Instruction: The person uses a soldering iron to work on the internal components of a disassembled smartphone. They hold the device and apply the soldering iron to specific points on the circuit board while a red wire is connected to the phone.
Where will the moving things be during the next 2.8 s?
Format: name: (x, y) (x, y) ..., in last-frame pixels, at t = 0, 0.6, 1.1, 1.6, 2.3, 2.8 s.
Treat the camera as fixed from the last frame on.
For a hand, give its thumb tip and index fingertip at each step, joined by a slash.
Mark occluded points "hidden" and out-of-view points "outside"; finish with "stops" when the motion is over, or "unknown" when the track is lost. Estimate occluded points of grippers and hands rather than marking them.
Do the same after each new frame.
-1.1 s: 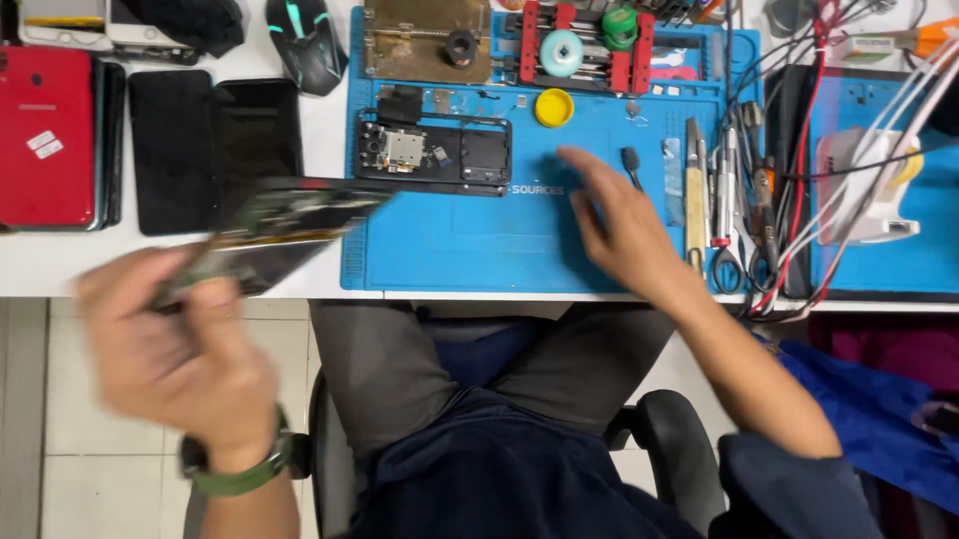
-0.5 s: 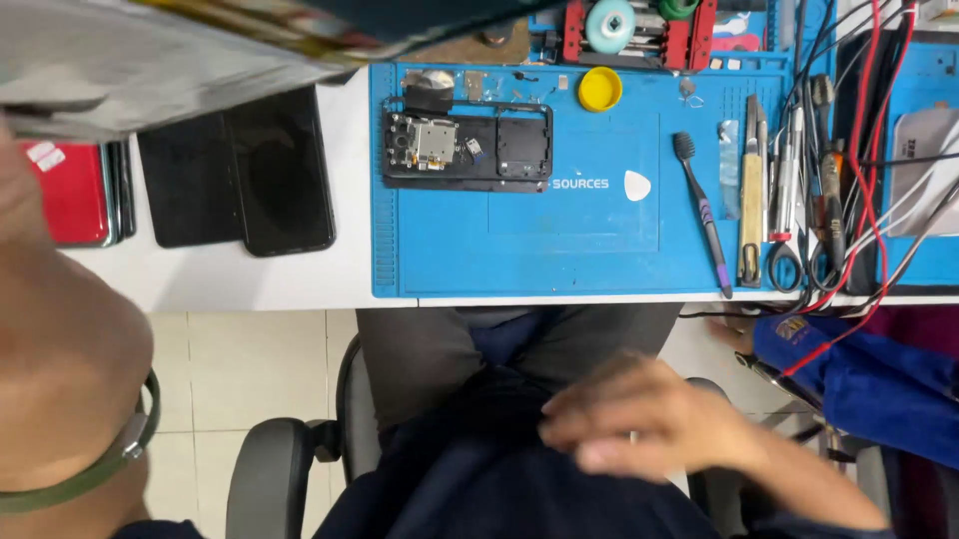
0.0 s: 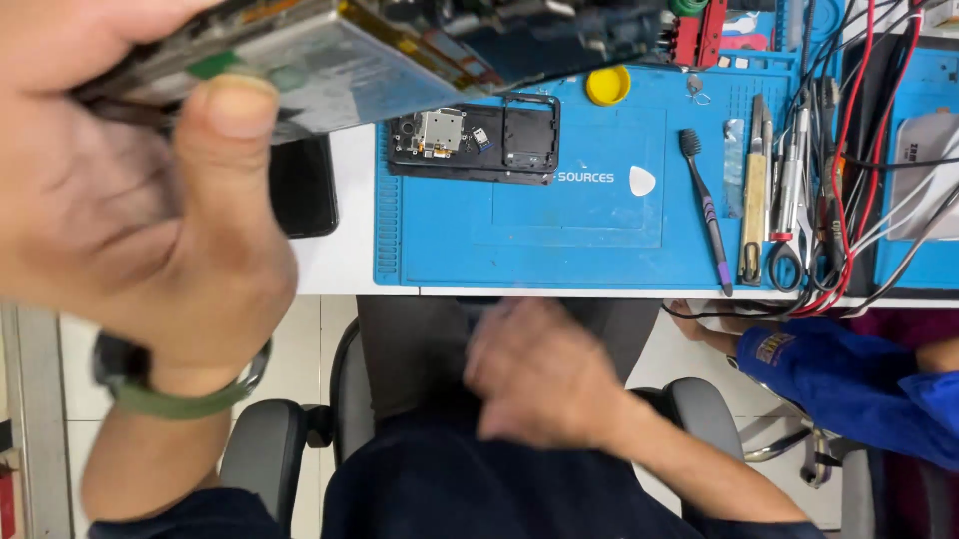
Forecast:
disassembled smartphone with exposed circuit board: (375, 60) (297, 202) (259, 230) (321, 232) (544, 225) (554, 231)
gray and purple toothbrush: (707, 208) (709, 198) hidden hidden (630, 195) (641, 195)
left hand: (214, 113)/(145, 64) (213, 249)/(185, 207) (191, 274)/(176, 243) (244, 269)/(251, 237) (491, 228)/(522, 229) (525, 223)/(529, 224)
right hand: (497, 391)/(508, 320) (700, 203)/(737, 214) (533, 381)/(536, 382) (518, 401)/(526, 405) (614, 226)/(617, 199) (623, 227)/(626, 204)

